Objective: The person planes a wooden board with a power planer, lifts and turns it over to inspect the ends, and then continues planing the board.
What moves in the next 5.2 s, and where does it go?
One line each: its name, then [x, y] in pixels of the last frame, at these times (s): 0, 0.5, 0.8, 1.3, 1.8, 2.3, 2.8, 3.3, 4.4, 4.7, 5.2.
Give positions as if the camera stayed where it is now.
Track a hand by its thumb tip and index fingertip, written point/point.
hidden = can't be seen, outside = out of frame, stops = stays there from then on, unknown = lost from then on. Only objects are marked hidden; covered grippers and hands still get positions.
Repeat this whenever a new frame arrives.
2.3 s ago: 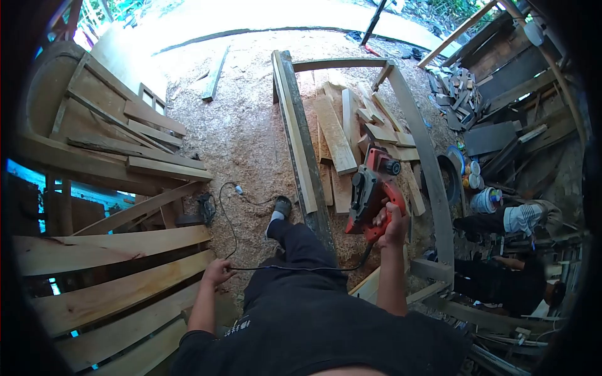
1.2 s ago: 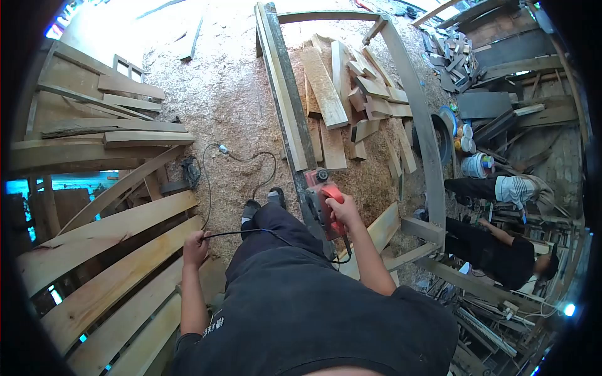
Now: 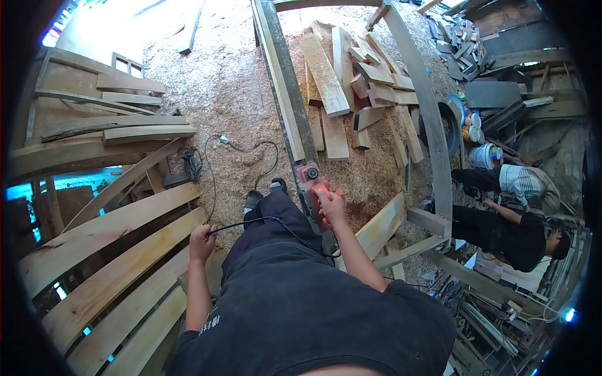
red electric planer: [315, 195] [313, 186] [312, 182] [310, 173] [306, 162] [300, 147] [292, 124] [284, 100] [273, 60] [270, 44] [264, 21]
black power cord: [230, 226] [232, 223] [232, 219] [230, 210] [226, 201] [222, 177] [207, 144] [203, 115] [198, 61] [203, 42] [207, 16]
left hand: [216, 228]/[209, 236] [216, 227]/[208, 235] [216, 222]/[209, 231] [215, 215]/[208, 225] [209, 205]/[203, 215] [206, 179]/[197, 188] [192, 143]/[181, 153] [188, 112]/[178, 119] [183, 60]/[173, 67] [190, 41]/[179, 47] [197, 15]/[186, 18]
right hand: [320, 190]/[320, 201] [318, 182]/[315, 193] [316, 179]/[315, 189] [314, 172]/[314, 179] [310, 160]/[312, 165] [304, 144]/[307, 151] [295, 122]/[298, 130] [288, 99]/[292, 107] [278, 56]/[282, 66] [275, 40]/[278, 51] [269, 16]/[271, 27]

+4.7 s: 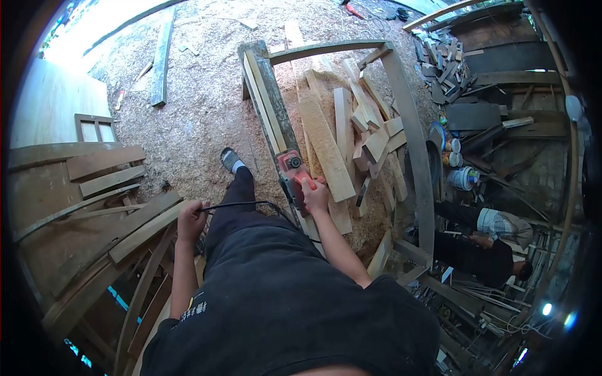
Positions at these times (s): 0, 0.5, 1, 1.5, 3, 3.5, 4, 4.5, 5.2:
red electric planer: [296, 179] [284, 142] [277, 112] [267, 91] [246, 31] [276, 98] [326, 220] [353, 274] [373, 313]
black power cord: [226, 205] [218, 177] [213, 157] [203, 151] [187, 144] [202, 176] [220, 234] [239, 275] [278, 318]
left hand: [207, 203]/[197, 214] [196, 146]/[183, 155] [192, 115]/[180, 124] [179, 116]/[169, 124] [156, 150]/[150, 161] [162, 181]/[157, 191] [198, 273]/[192, 282] [247, 338]/[239, 344] [289, 363]/[283, 362]
right hand: [304, 178]/[305, 186] [292, 139]/[294, 149] [281, 109]/[284, 119] [272, 85]/[275, 97] [253, 14]/[250, 25] [279, 77]/[277, 85] [334, 205]/[333, 213] [365, 263]/[360, 268] [386, 303]/[382, 308]

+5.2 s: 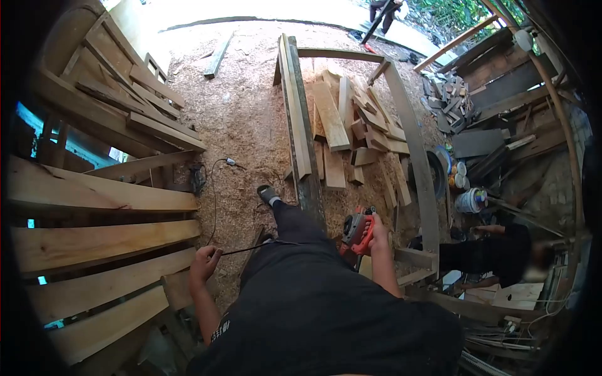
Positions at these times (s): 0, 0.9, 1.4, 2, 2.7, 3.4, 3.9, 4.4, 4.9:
red electric planer: [358, 234] [345, 178] [351, 176] [346, 176] [355, 168] stops
long pale wooden board: [294, 111] [294, 111] [294, 111] [294, 111] [298, 105] [305, 86] [314, 42] [310, 30] [308, 27]
black power cord: [240, 250] [243, 237] [256, 223] [257, 223] [237, 188] [237, 188] [237, 188] hidden hidden
left hand: [222, 251]/[216, 254] [235, 221]/[230, 230] [256, 193]/[250, 201] [259, 203]/[252, 204] [303, 167]/[303, 150] [315, 150]/[314, 133] [333, 45]/[327, 40] [322, 27]/[320, 26] [319, 24]/[319, 22]
right hand: [374, 212]/[369, 222] [357, 162]/[355, 166] [361, 167]/[360, 168] [353, 165]/[351, 168] [314, 168]/[313, 158] [328, 148]/[324, 134] [340, 50]/[337, 46] [334, 28]/[330, 26] [333, 23]/[329, 25]

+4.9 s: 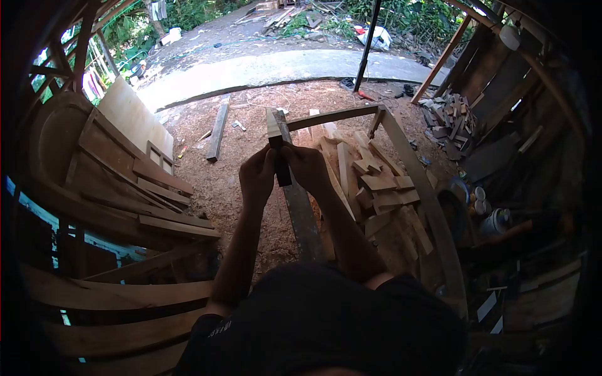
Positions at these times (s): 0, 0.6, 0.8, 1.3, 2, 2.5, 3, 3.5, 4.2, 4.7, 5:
left hand: [272, 152]/[273, 144] [265, 149]/[267, 143] [261, 149]/[263, 144] [262, 151]/[265, 145] [261, 146]/[263, 141] unknown
right hand: [284, 148]/[284, 146] [278, 145]/[277, 141] [274, 145]/[274, 141] [276, 148]/[274, 143] [274, 143]/[274, 139] [271, 144]/[270, 140] [273, 146]/[273, 140] [281, 148]/[279, 144] [277, 149]/[277, 143] [274, 147]/[274, 142] [271, 142]/[272, 134]

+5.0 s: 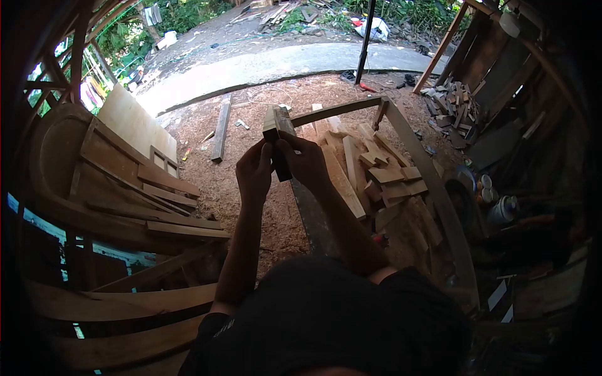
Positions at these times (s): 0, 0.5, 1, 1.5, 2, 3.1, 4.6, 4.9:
red electric planer: [380, 240] [380, 240] [380, 240] [380, 240] [380, 240] [380, 240] [380, 240] [362, 238]
long pale wooden board: [272, 125] [270, 122] [275, 125] [285, 129] [298, 153] [311, 214] [311, 222] [300, 181]
left hand: [267, 146]/[269, 139] [266, 143]/[268, 137] [272, 146]/[274, 138] [286, 155]/[286, 146] [306, 192]/[302, 179] [324, 263]/[319, 252] [325, 267]/[315, 264] [328, 288]/[321, 282]
right hand: [281, 141]/[281, 133] [279, 140]/[279, 131] [287, 142]/[285, 134] [297, 149]/[296, 141] [317, 188]/[313, 178] [335, 262]/[330, 252] [340, 256]/[340, 248] [371, 239]/[372, 241]

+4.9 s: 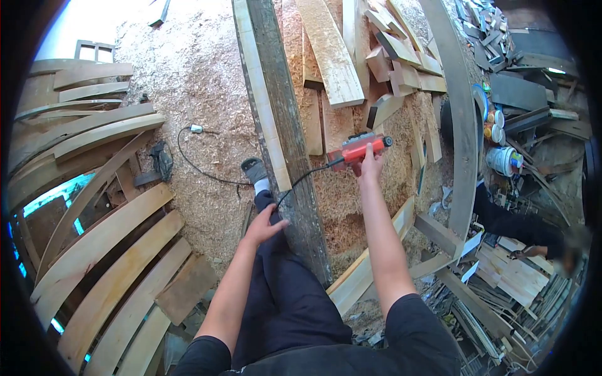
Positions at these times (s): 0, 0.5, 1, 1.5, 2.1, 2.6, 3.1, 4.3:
red electric planer: [360, 150] [354, 171] [318, 218] [287, 270] [267, 214] [264, 150] [252, 101] [233, 1]
black power cord: [221, 180] [255, 242] [264, 274] [232, 282] [205, 295] [183, 259] [160, 217] [130, 108]
left hand: [286, 222]/[275, 205] [270, 249]/[262, 246] [259, 267]/[252, 263] [208, 287]/[205, 290] [183, 304]/[183, 311] [155, 260]/[153, 272] [129, 215]/[127, 229] [104, 88]/[93, 104]
right hand: [367, 144]/[368, 146] [375, 158]/[372, 165] [337, 251]/[335, 233] [303, 303]/[306, 290] [274, 220]/[279, 230] [269, 154]/[273, 169] [256, 104]/[259, 121] outside/[239, 15]

